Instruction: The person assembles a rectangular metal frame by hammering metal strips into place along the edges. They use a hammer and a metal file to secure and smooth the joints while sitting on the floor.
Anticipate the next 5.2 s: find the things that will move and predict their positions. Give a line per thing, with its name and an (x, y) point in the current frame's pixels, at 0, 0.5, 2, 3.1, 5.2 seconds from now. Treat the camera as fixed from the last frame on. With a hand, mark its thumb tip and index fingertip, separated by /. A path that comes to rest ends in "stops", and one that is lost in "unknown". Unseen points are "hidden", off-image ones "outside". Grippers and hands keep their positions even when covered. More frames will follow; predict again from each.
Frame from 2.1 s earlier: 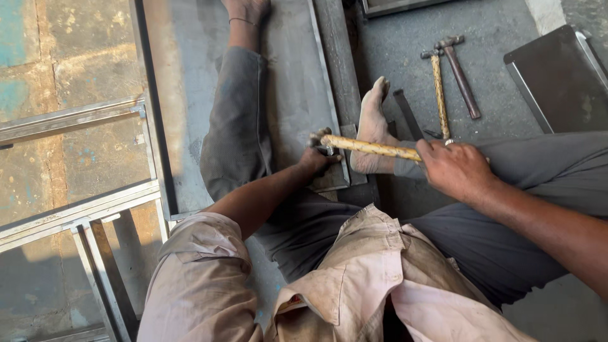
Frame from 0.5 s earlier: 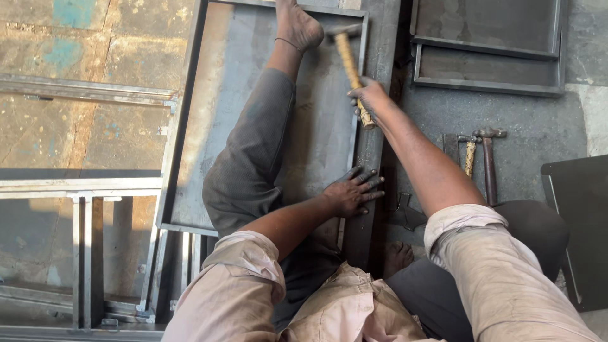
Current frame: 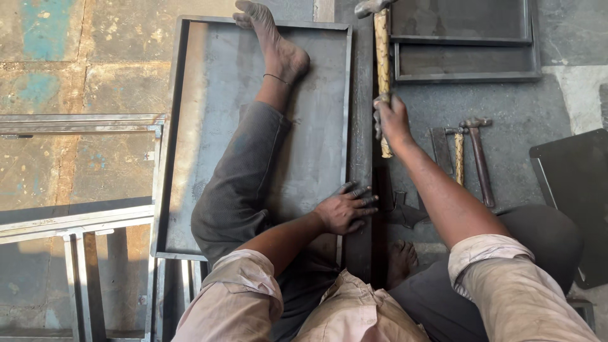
large yellow-handled ball-peen hammer: (383, 71) (416, 49) (416, 129) (409, 167) (409, 167)
flat steel edge-bending tool: hidden hidden hidden (367, 30) (391, 37)
left hand: (361, 221)/(375, 207) (361, 230)/(381, 213) (358, 182)/(367, 157) (319, 137)/(311, 113) (325, 139)/(319, 114)
right hand: (377, 95)/(373, 103) (399, 63)/(399, 71) (418, 155)/(425, 149) (335, 33)/(345, 30) (357, 29)/(366, 30)

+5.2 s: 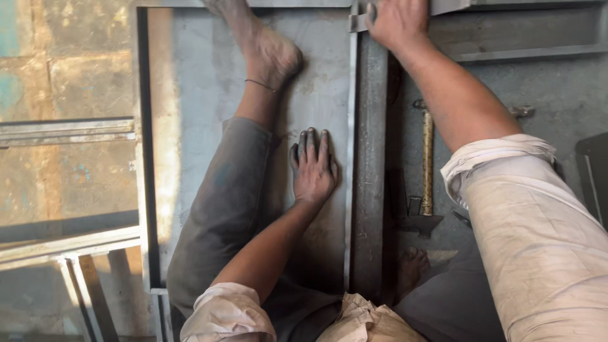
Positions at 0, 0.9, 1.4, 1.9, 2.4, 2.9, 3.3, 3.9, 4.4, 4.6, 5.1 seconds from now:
flat steel edge-bending tool: (409, 14) (421, 56) (406, 92) (398, 105) (401, 131) (413, 125) (390, 165) (395, 168) (402, 182) (400, 197) (398, 237)
left hand: (325, 161)/(316, 130) (328, 172)/(317, 140) (326, 171)/(318, 143) (326, 170)/(317, 140) (321, 167)/(316, 140) (347, 111)/(337, 112) (345, 138)/(330, 132) (347, 143)/(333, 141) (349, 160)/(334, 157) (349, 174)/(335, 170) (348, 206)/(334, 199)
right hand: (363, 5)/(374, 3) (365, 42)/(383, 53) (366, 75)/(387, 79) (359, 87)/(376, 91) (357, 110)/(375, 109) (358, 109)/(377, 110) (351, 133)/(370, 134) (350, 142)/(367, 138) (356, 156)/(373, 157) (357, 170)/(374, 173) (355, 205)/(372, 202)

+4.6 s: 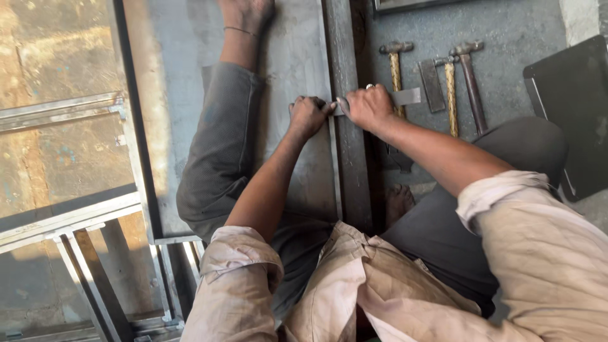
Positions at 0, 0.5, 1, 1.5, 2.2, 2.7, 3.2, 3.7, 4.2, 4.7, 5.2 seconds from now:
large yellow-handled ball-peen hammer: (397, 85) (397, 85) (397, 85) (397, 85) (397, 85) (397, 85) (397, 85) (397, 85) (389, 90) (368, 119) (354, 161)
flat steel edge-bending tool: (376, 102) (380, 148) (386, 158) (388, 160) (402, 188) (394, 180) (379, 139) (377, 137) (358, 133) stops
left hand: (335, 112)/(322, 115) (337, 144)/(324, 143) (343, 154)/(329, 154) (347, 174)/(331, 170) (349, 180)/(330, 177) (348, 188)/(330, 190) (334, 148)/(326, 152) (323, 130)/(303, 108) (322, 138)/(307, 111) (293, 120)/(277, 99) (296, 124)/(282, 101)
right hand: (341, 106)/(357, 109) (344, 143)/(360, 140) (352, 156)/(365, 154) (353, 166)/(364, 163) (359, 181)/(373, 179) (363, 186)/(371, 186) (338, 146)/(355, 146) (372, 120)/(380, 121) (396, 114)/(401, 111) (387, 138)/(400, 135) (377, 172)/(388, 159)

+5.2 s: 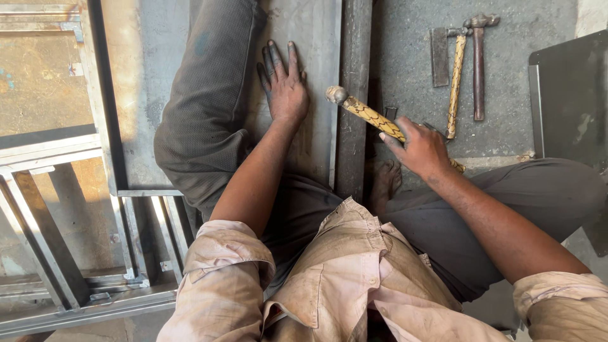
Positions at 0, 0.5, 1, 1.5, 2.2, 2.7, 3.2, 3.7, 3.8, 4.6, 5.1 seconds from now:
large yellow-handled ball-peen hammer: (385, 124) (388, 141) (393, 151) (402, 160) (388, 61) (388, 33) outside outside outside outside outside
left hand: (303, 74)/(291, 45) (299, 71)/(291, 42) (302, 72)/(294, 41) (295, 75)/(291, 37) (299, 76)/(296, 36) (300, 73)/(297, 36) (296, 81)/(295, 40) (294, 82)/(291, 41) (295, 83)/(290, 43) (292, 85)/(288, 49) (295, 89)/(293, 55)
right hand: (386, 140)/(399, 128) (388, 154)/(401, 148) (393, 169)/(405, 157) (396, 183)/(402, 165) (385, 99)/(403, 95) (380, 77)/(396, 75) (372, 27)/(391, 29) outside outside outside outside

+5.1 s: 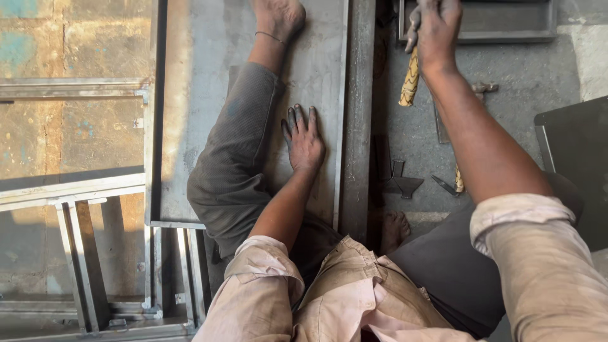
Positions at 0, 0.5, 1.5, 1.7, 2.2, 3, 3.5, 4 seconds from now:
large yellow-handled ball-peen hammer: (416, 52) (444, 106) (510, 118) (508, 130) (477, 121) (498, 151) (460, 201) (425, 205)
large rectangular sheet-metal tray: (252, 95) (248, 109) (249, 113) (255, 119) (252, 112) (275, 82) (297, 81) (291, 64)
left hand: (310, 140)/(308, 112) (345, 133)/(327, 121) (343, 128)/(342, 115) (344, 125)/(344, 117) (348, 117)/(351, 110) (316, 148)/(308, 127) (367, 162)/(357, 152) (363, 162)/(355, 153)
right hand: outside/(417, 11) (385, 114)/(386, 122) (457, 115)/(459, 122) (468, 121)/(473, 126) (457, 136)/(461, 137) (488, 143)/(484, 144) (448, 192)/(444, 199) (419, 196)/(415, 201)

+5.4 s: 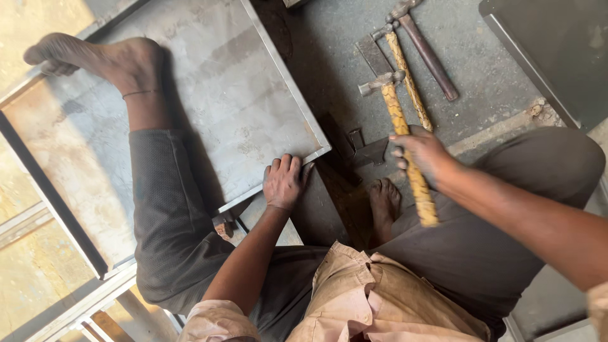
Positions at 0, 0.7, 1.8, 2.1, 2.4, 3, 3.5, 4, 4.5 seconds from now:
large yellow-handled ball-peen hammer: (404, 141) (350, 162) (328, 119) (328, 119) (328, 119) (328, 119) (328, 119) (337, 112) (330, 16)
large rectangular sheet-metal tray: (157, 119) (176, 163) (125, 186) (136, 176) stops
thick rectangular steel bar: (374, 58) (374, 58) (374, 58) (361, 44) (302, 50) (219, 53) stops
wide-bladed steel chisel: (373, 152) (373, 152) (373, 152) (373, 152) (373, 152) (373, 152) (377, 135) (270, 152) (257, 101)
left hand: (309, 164)/(296, 161) (308, 217)/(298, 211) (240, 147)/(226, 133) (243, 152)/(229, 135) (243, 156)/(230, 138) (247, 147)/(235, 128) (243, 144)/(231, 129) (250, 133)/(269, 118) (265, 94)/(249, 83)
right hand: (389, 138)/(394, 138) (343, 167)/(345, 167) (339, 98)/(349, 79) (360, 75)/(376, 57) (310, 57)/(318, 55) (337, 87)/(344, 80) (373, 141)/(377, 126) (343, 132)/(357, 114) (333, 93)/(337, 100)

